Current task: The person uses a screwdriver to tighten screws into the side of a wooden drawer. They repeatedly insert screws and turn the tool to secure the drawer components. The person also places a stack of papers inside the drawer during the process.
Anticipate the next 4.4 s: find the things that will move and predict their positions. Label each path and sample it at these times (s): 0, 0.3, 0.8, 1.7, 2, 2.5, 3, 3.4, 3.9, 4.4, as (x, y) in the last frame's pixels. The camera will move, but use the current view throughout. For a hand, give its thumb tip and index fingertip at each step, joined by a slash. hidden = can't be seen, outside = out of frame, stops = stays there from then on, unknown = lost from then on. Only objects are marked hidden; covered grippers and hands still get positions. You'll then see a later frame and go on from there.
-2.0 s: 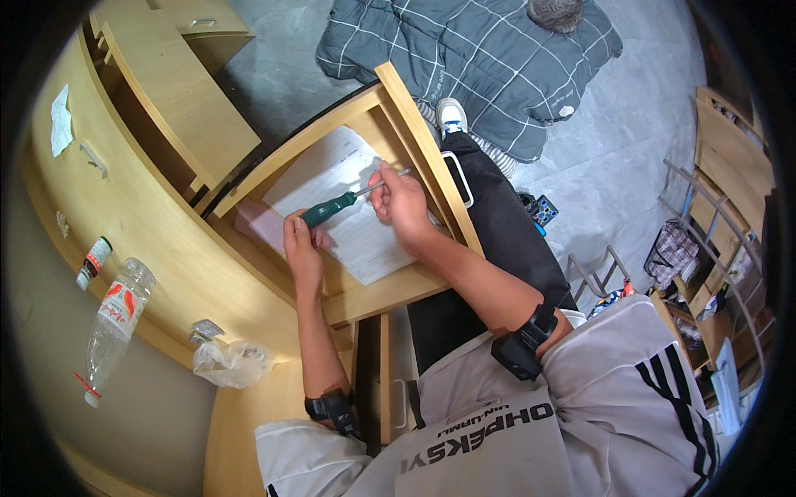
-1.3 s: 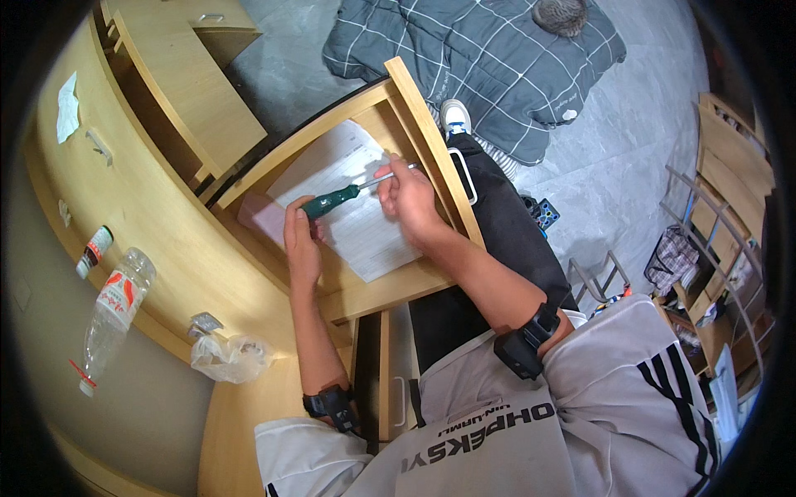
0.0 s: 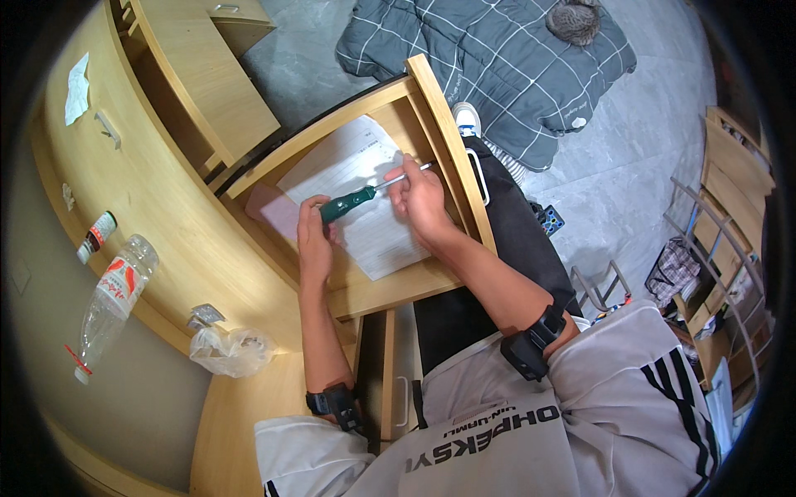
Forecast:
left hand: (309, 206)/(329, 215) (312, 204)/(328, 208) (312, 201)/(323, 197) (311, 206)/(333, 213) (306, 206)/(323, 202) (309, 200)/(321, 191) (308, 202)/(321, 199) stops
right hand: (406, 156)/(387, 178) (406, 155)/(386, 177) (412, 152)/(390, 171) (424, 201)/(411, 213) (495, 156)/(489, 151) (470, 154)/(463, 155) stops

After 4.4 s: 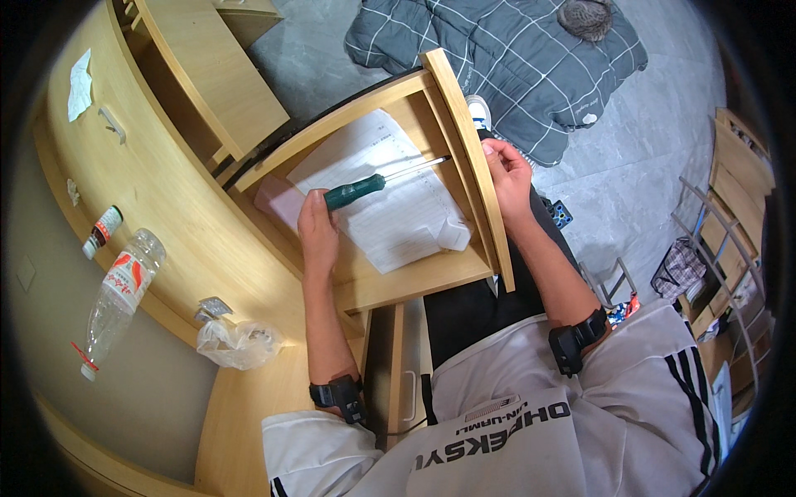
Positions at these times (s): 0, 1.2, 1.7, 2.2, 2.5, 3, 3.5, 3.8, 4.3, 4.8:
green-handled screwdriver: (378, 181) (366, 184) (368, 182) (378, 181) (379, 181) (380, 184) (373, 187) (348, 199) (420, 221) (436, 211)
left hand: (318, 194)/(331, 191) (310, 186)/(325, 194) (306, 190)/(323, 192) (318, 191)/(331, 191) (317, 195)/(337, 197) (320, 193)/(339, 191) (330, 190)/(337, 193) (291, 194)/(310, 195) (429, 161)/(430, 157) (445, 161)/(444, 159)

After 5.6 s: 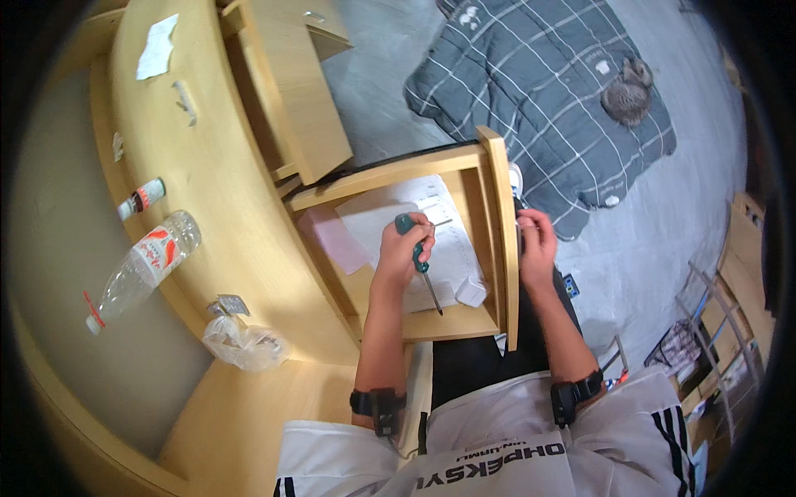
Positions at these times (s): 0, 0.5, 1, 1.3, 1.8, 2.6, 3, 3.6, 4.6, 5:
green-handled screwdriver: (422, 265) (317, 299) (254, 309) (236, 308) (327, 273) (438, 273) (442, 272) (442, 274) (440, 273) (433, 277)
long metal screw: (432, 224) (333, 256) (264, 271) (266, 273) stops
left hand: (428, 226)/(427, 228) (327, 258)/(324, 253) (229, 261)/(242, 261) (183, 279)/(201, 266) (241, 272)/(263, 260) (392, 268)/(404, 268) (396, 266)/(411, 269) (397, 268)/(412, 271) (400, 275)/(403, 274) (392, 269)/(398, 278)
right hand: (529, 217)/(524, 213) (356, 255)/(353, 246) (281, 267)/(287, 266) (286, 275)/(289, 274) (419, 292)/(410, 278) (479, 263)/(464, 265) (485, 261)/(469, 265) (483, 262)/(468, 267) (485, 259)/(470, 271) (537, 284)/(528, 287)

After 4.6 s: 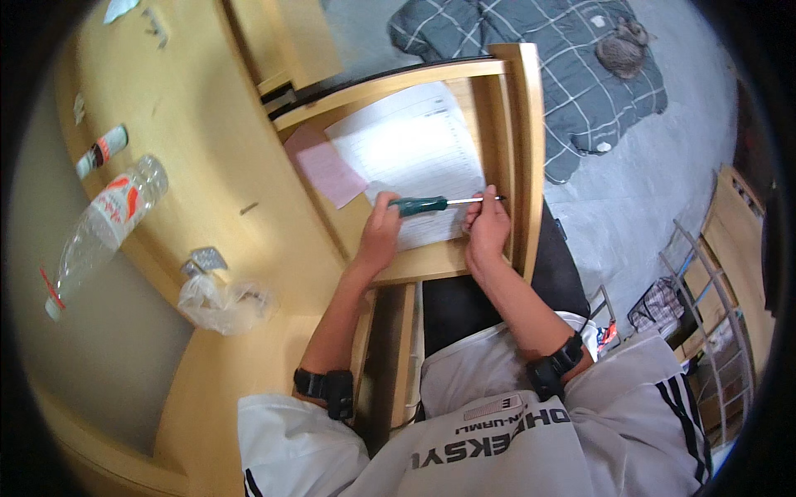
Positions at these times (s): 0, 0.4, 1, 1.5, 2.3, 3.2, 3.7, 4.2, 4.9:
green-handled screwdriver: (442, 203) (433, 208) (421, 207) (416, 212) (425, 213) stops
left hand: (398, 205)/(399, 206) (387, 201)/(394, 212) (373, 197)/(383, 209) (366, 203)/(375, 211) (379, 210)/(388, 213) (376, 205)/(386, 215) (377, 206)/(387, 214) (377, 206)/(382, 210) (369, 201)/(379, 211)
right hand: (490, 188)/(474, 200) (552, 212)/(542, 215) (516, 197)/(511, 192) stops

